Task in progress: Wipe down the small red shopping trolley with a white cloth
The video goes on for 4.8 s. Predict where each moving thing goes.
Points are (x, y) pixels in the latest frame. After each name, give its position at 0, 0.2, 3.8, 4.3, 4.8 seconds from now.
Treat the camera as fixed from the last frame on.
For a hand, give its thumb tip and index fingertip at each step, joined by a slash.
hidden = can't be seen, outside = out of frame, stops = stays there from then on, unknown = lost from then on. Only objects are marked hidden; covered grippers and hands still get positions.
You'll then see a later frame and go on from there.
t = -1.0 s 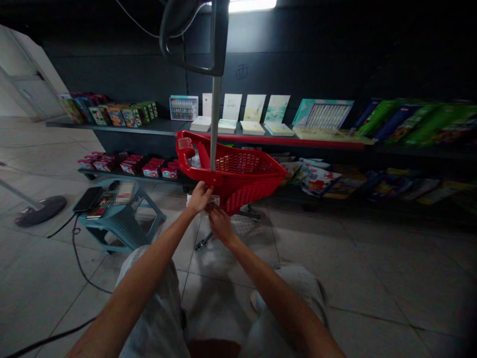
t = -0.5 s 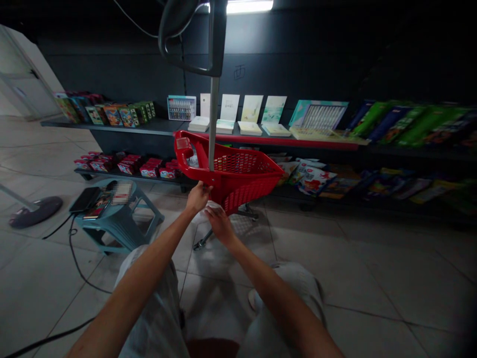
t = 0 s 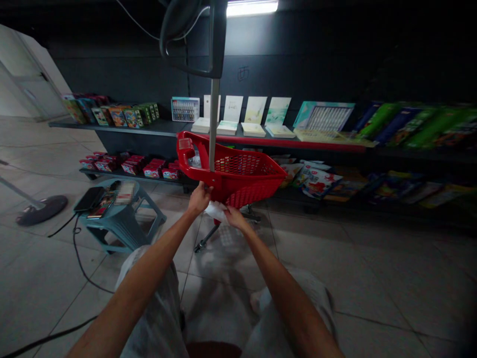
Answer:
small red shopping trolley: (230, 176) (230, 175) (225, 176) (222, 177) (219, 178)
white cloth: (216, 211) (234, 196) (256, 171) (262, 173) (249, 181)
left hand: (211, 188)/(211, 183) (209, 188)/(210, 181) (206, 182)/(195, 175) unknown
right hand: (226, 212)/(221, 210) (244, 196)/(240, 195) (262, 182)/(257, 174) (268, 181)/(263, 176) (258, 189)/(249, 183)

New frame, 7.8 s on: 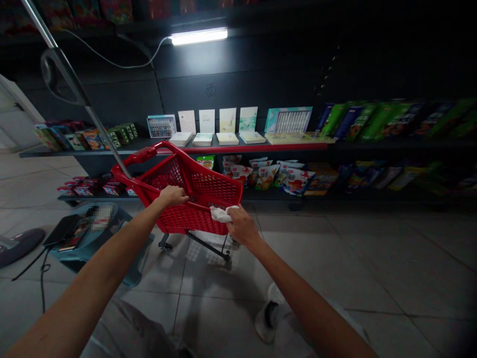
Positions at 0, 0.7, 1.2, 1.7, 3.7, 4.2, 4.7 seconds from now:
white cloth: (221, 214) (219, 211) (209, 215) (205, 215) (228, 224) (208, 247) (197, 231)
left hand: (188, 197)/(182, 200) (184, 195)/(179, 189) (180, 193)/(173, 187) (187, 194)/(180, 190) unknown
right hand: (230, 220)/(226, 218) (225, 216)/(226, 216) (216, 223)/(214, 221) (216, 227)/(208, 218) (223, 219)/(224, 217) (205, 251)/(204, 249) (207, 231)/(205, 227)

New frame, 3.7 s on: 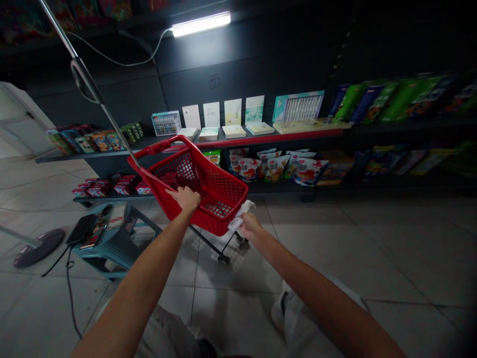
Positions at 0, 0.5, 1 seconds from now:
white cloth: (241, 218) (223, 241) (212, 225)
right hand: (235, 213)/(237, 211) (221, 245)/(219, 243) (223, 225)/(220, 221)

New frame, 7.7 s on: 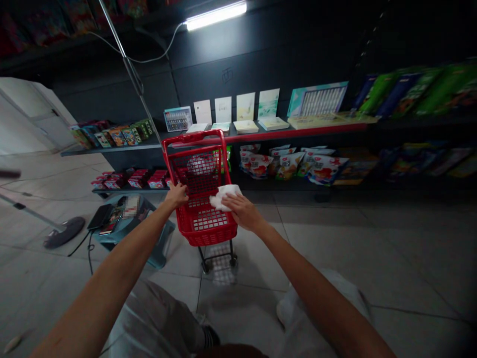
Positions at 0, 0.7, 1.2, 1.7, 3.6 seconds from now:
small red shopping trolley: (203, 196) (222, 196) (236, 204) (233, 211) (236, 213)
white cloth: (226, 197) (245, 217) (266, 188) (264, 176) (231, 200)
left hand: (187, 197)/(188, 193) (201, 190)/(195, 181) (209, 194)/(207, 186) (206, 187)/(199, 180) (209, 186)/(205, 179)
right hand: (233, 208)/(221, 202) (249, 239)/(233, 227) (265, 202)/(253, 193) (266, 191)/(257, 178) (231, 192)/(230, 191)

